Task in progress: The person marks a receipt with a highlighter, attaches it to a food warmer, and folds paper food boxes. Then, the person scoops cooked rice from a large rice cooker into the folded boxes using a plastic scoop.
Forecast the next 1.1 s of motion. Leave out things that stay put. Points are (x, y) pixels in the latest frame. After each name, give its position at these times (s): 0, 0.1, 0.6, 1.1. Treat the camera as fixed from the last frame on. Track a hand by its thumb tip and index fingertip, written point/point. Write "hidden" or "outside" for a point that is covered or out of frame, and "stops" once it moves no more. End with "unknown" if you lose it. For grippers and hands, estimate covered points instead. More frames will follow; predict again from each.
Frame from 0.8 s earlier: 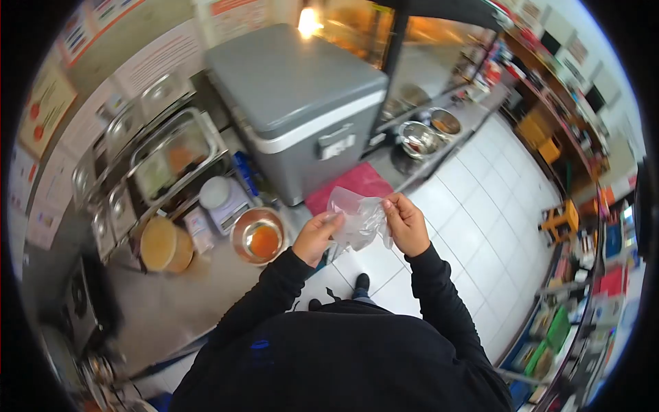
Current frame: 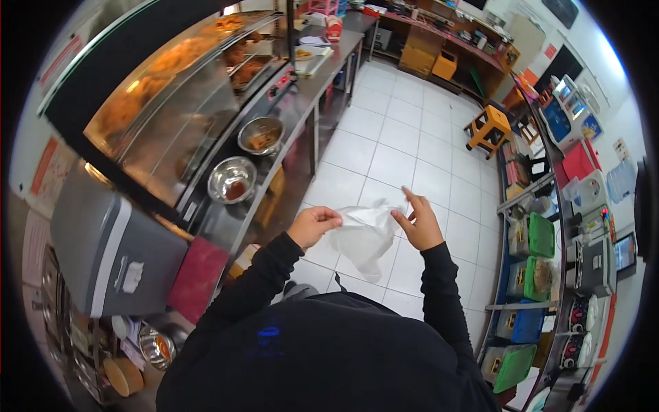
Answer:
clear plastic glove: (364, 235) (364, 215) (351, 116) (341, 71)
left hand: (339, 221)/(340, 221) (343, 199)/(342, 201) (361, 115)/(360, 117) (339, 73)/(339, 71)
right hand: (398, 210)/(402, 199) (401, 195)/(408, 182) (356, 120)/(362, 122) (340, 78)/(338, 76)

